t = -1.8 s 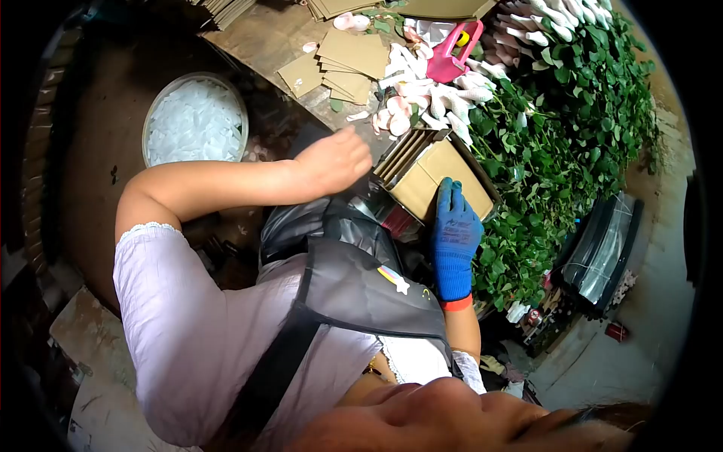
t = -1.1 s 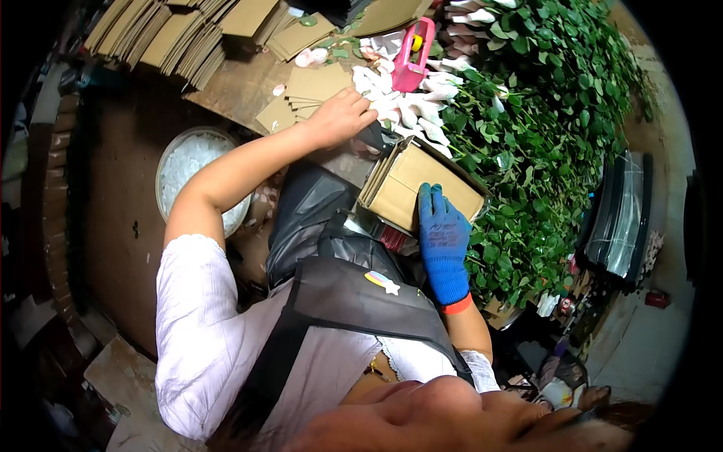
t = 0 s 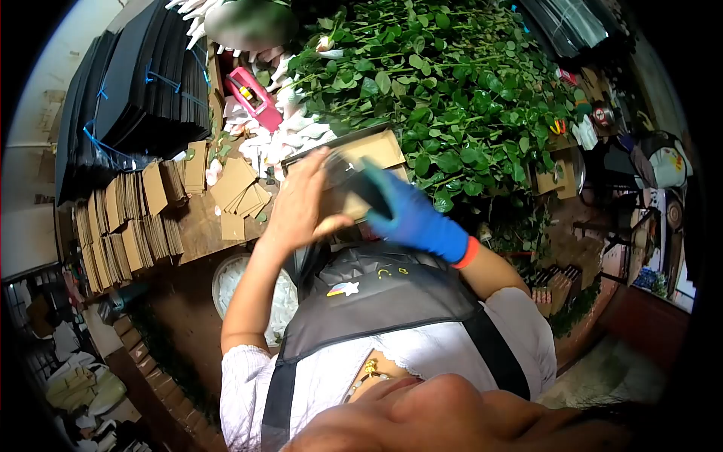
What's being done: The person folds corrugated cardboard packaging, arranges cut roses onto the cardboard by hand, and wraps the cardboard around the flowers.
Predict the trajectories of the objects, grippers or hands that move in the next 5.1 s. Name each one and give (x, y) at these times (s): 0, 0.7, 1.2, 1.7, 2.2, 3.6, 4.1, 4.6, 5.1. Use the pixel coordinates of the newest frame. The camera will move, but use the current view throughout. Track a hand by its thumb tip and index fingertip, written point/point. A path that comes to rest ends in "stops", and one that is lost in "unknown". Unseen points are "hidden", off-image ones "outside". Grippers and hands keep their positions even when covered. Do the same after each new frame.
black stapler: (361, 186) (413, 183) (316, 209) (274, 185) (276, 201) stops
left hand: (353, 225)/(329, 162) (363, 212)/(353, 163) (351, 235)/(330, 193) (285, 183)/(270, 169) (423, 162)/(414, 160) (306, 314)/(310, 315) (311, 320)/(314, 322) (321, 325)/(322, 328) (313, 221)/(320, 234)
right hand: (369, 217)/(366, 158) (426, 211)/(429, 175) (381, 237)/(383, 191) (454, 159)/(453, 150) (415, 177)/(410, 163) (463, 304)/(467, 302) (478, 318)/(482, 314) (452, 260)/(459, 256) (302, 247)/(295, 227)

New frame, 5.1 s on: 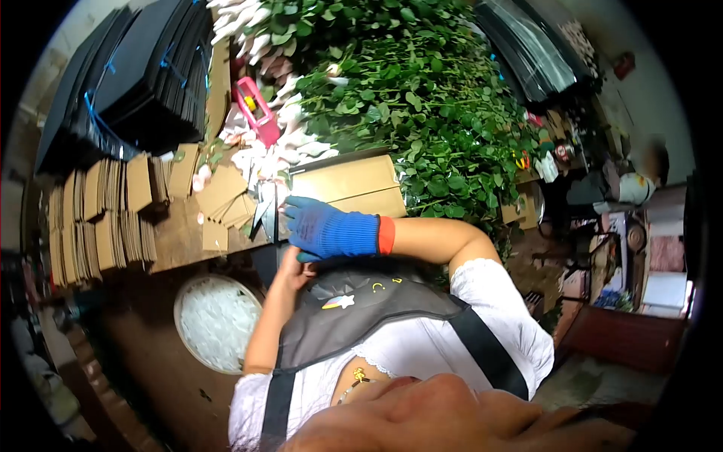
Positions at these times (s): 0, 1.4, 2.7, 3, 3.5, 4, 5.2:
cardboard-wrapped rose bouquet: (350, 192) (545, 196) (405, 97) (246, 218) (263, 430) (309, 409) hidden
left hand: (302, 236)/(309, 249) (501, 241)/(535, 197) (366, 262)/(266, 136) (235, 337)/(190, 300) (271, 449)/(268, 440) (318, 428)/(322, 423) (406, 214)/(415, 197)
right hand: (299, 256)/(293, 236) (570, 256)/(562, 236) (472, 131)/(482, 94) (261, 372)/(169, 286) (240, 283)/(212, 271) (247, 303)/(221, 297) (453, 231)/(478, 217)

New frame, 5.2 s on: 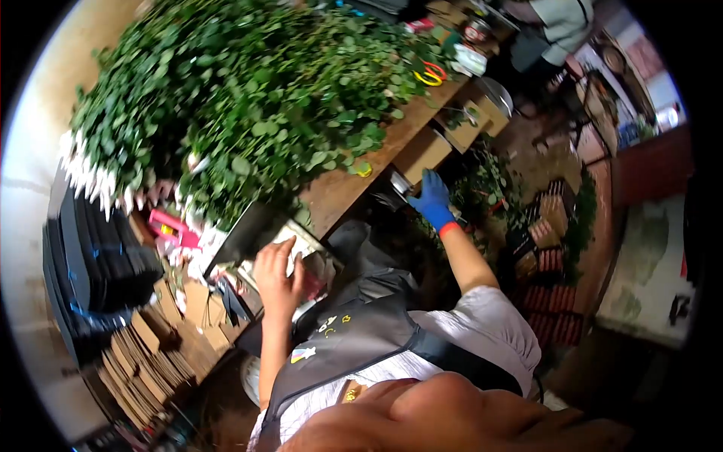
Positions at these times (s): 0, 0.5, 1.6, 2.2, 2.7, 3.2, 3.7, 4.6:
large corrugated cardboard sheet: (423, 156) (425, 161) (349, 138) (224, 317) (259, 278) (273, 272) (253, 259) (276, 256)
left hand: (298, 256)/(291, 238) (323, 249)/(312, 225) (324, 170)/(327, 161) (240, 322)/(278, 356) (264, 284)/(255, 277) (287, 276)/(265, 250) (282, 276)/(261, 252) (285, 272)/(259, 252)
right hand: (409, 198)/(425, 167) (425, 189)/(424, 184) (359, 34)/(302, 21) (168, 246)/(175, 227) (225, 245)/(226, 241) (240, 250)/(227, 239) (283, 307)/(267, 299) (183, 314)/(171, 317)

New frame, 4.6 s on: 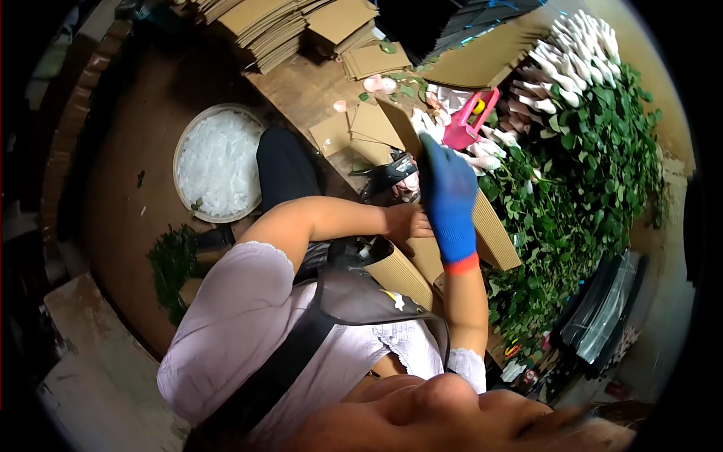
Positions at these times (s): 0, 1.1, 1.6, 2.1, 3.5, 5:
small cardboard divider: (401, 129) (422, 242) (434, 249) stops
rose with white bud sleeve: hidden hidden (523, 231) (535, 252) (464, 280) (455, 301)
left hand: (415, 252)/(442, 233) (404, 248)/(415, 235) (402, 247)/(422, 238) (409, 240)/(421, 236) (412, 226)/(433, 226) (406, 253)/(415, 247)
right hand: (424, 159)/(425, 138) (428, 245)/(430, 252) (527, 227)/(533, 222) (556, 268)/(574, 258) (505, 318)/(508, 297) (512, 249)/(513, 243)

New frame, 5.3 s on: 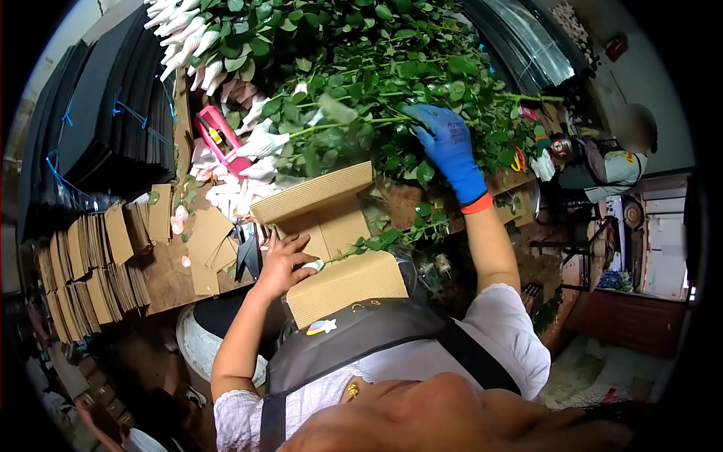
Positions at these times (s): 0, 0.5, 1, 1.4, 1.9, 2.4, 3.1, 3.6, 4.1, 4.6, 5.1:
rose with white bud sleeve: (382, 121) (372, 123) (384, 224) stops
rose with white bud sleeve: hidden hidden hidden hidden hidden hidden hidden hidden hidden (364, 94) (358, 40)
left hand: (313, 273)/(313, 261) (313, 274)/(313, 257) (312, 274)/(309, 247) stops
right hand: (415, 126)/(408, 108) (445, 135)/(420, 123) (410, 218)/(395, 217) (394, 135)/(380, 116) (389, 156)/(373, 147) (395, 120)/(394, 112) (510, 124)/(504, 105) (535, 152)/(536, 140) (450, 119)/(446, 107) (351, 98)/(347, 92) (380, 59)/(373, 35)

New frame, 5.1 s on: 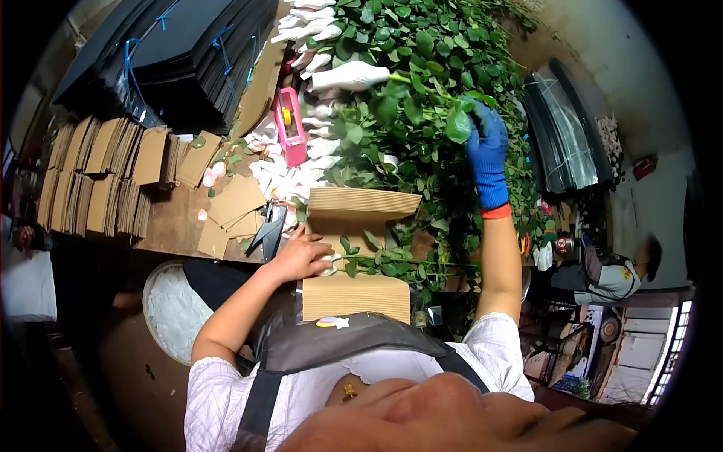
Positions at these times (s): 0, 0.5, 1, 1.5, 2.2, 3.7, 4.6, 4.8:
rose with white bud sleeve: (446, 96) (455, 171) (408, 252) (401, 252) stops
rose with white bud sleeve: hidden hidden hidden hidden (442, 176) (435, 187) (405, 239) (405, 239)
left hand: (327, 268)/(331, 250) (329, 259)/(330, 250) (330, 261)/(331, 241) (331, 257)/(332, 239) (331, 246)/(329, 241) (333, 246)/(334, 228) (330, 238)/(327, 233) (334, 238)/(329, 233)
right hand: (465, 120)/(469, 100) (489, 204)/(481, 172) (411, 255)/(411, 248) (432, 236)/(440, 234) (432, 173)/(435, 166) (486, 206)/(481, 191) (451, 181)/(446, 171) (431, 143)/(430, 127)

